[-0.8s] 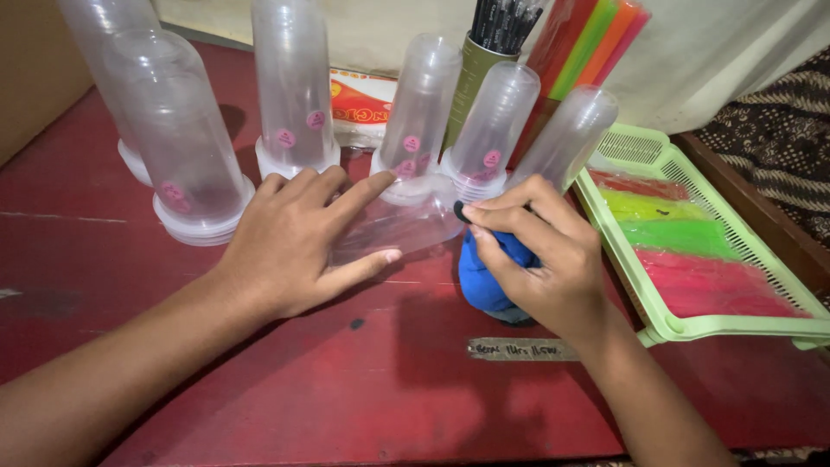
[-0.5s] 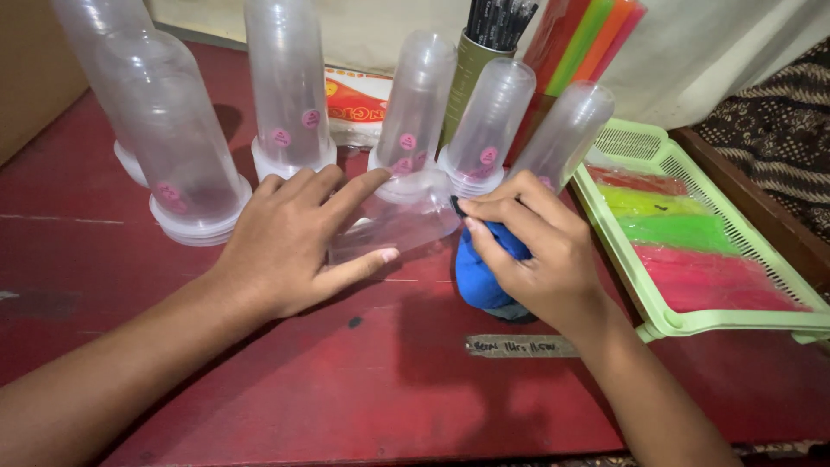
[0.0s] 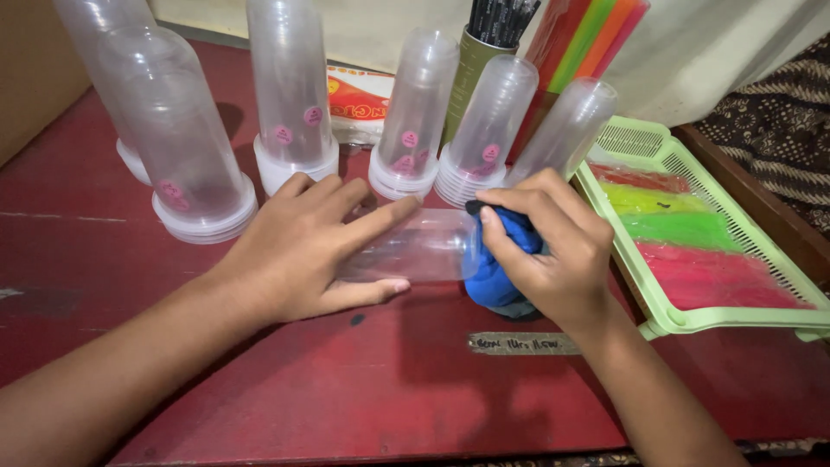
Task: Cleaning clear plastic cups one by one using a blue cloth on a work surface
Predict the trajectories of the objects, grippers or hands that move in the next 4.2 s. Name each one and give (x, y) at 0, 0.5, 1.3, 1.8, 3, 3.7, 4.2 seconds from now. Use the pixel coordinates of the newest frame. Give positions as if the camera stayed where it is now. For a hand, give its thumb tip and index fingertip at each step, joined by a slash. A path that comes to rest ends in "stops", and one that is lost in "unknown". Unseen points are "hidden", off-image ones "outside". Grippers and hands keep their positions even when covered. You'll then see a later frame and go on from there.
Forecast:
clear plastic cup with pink sticker: (396, 246) (380, 219) (389, 234) (382, 217) (402, 229) (406, 225) (423, 213)
left hand: (404, 286)/(415, 198) (391, 250)/(393, 170) (398, 273)/(406, 187) (392, 253)/(377, 177) (389, 255)/(408, 232) (383, 260)/(417, 225) (411, 312)/(430, 241)
right hand: (488, 204)/(482, 193) (476, 218)/(474, 210) (482, 206)/(484, 193) (475, 209)/(467, 199) (449, 243)/(441, 221) (448, 245)/(450, 225) (493, 195)/(503, 185)

